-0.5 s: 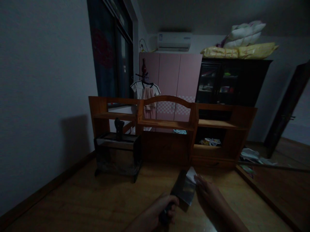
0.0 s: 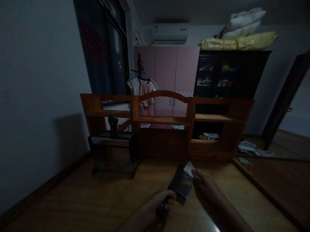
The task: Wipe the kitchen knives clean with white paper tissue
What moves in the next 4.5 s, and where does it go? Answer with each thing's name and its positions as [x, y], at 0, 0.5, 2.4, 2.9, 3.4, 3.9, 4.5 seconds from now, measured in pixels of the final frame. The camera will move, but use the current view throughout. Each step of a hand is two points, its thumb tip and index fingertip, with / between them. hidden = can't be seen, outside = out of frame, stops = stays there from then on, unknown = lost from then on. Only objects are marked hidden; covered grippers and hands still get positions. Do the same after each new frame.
steel cleaver with black handle: [178, 188] [177, 188] [179, 181] [177, 183] [177, 185] [177, 187] [177, 188]
white paper tissue: [189, 169] [185, 174] hidden [180, 182] [191, 191] [186, 173] [185, 169]
right hand: [198, 180]/[192, 171] [191, 183]/[185, 180] unknown

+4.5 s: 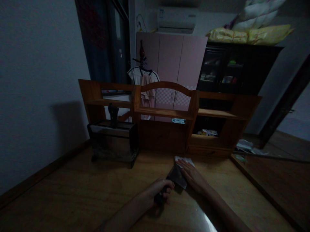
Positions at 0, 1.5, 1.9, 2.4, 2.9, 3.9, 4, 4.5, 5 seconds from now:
white paper tissue: [184, 162] hidden [172, 171] [188, 163] [176, 169] [181, 169] [179, 171] [182, 182] [179, 179]

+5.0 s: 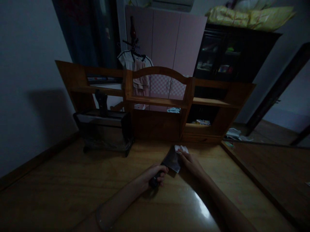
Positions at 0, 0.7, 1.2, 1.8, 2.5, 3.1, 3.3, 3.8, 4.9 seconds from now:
white paper tissue: [173, 164] [168, 160] [172, 154] [171, 155] [174, 152] [178, 152] [177, 153] [169, 158] [166, 161]

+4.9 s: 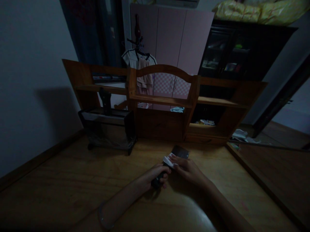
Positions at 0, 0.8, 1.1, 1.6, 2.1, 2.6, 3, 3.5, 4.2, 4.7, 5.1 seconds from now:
white paper tissue: [169, 161] [170, 162] [171, 162] [173, 157] [170, 156] [170, 153] [170, 153] [170, 153] [170, 154] [175, 153] [178, 153]
right hand: [175, 167]/[169, 160] [177, 165]/[170, 160] [178, 165]/[171, 161] [180, 161]/[175, 155] [177, 161]/[172, 154] [177, 159]/[173, 151] unknown

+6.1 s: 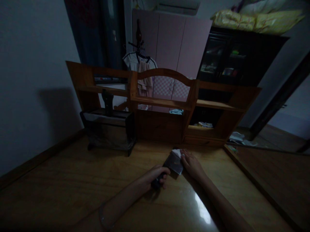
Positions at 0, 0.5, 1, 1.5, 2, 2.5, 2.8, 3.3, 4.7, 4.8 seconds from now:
white paper tissue: [177, 153] [175, 153] [172, 150] [167, 155] [167, 160] [174, 172] [176, 175] hidden [171, 159] [173, 159]
right hand: [182, 157]/[180, 151] [181, 157]/[179, 150] [176, 154]/[174, 148] [172, 158]/[167, 152] [172, 169]/[165, 159] [180, 181]/[172, 168] [184, 185]/[175, 171] unknown

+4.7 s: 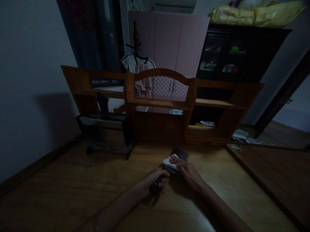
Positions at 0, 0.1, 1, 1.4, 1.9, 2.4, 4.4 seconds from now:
steel cleaver with black handle: [171, 169] [171, 169] [173, 166] [170, 162] [169, 153] [173, 154] [184, 180]
white paper tissue: [170, 162] [172, 161] [207, 152] [214, 155] [209, 157] [197, 160] [184, 164]
left hand: [170, 173]/[168, 175] [168, 169]/[169, 175] [168, 165]/[170, 172] [170, 168]/[169, 169] [169, 164]/[165, 165] [162, 167]/[165, 168] [174, 180]/[186, 191]
right hand: [179, 165]/[171, 160] [180, 164]/[173, 160] [217, 153]/[209, 155] [224, 156]/[220, 157] [217, 157]/[213, 155] [204, 155]/[197, 155] [186, 160]/[183, 160]

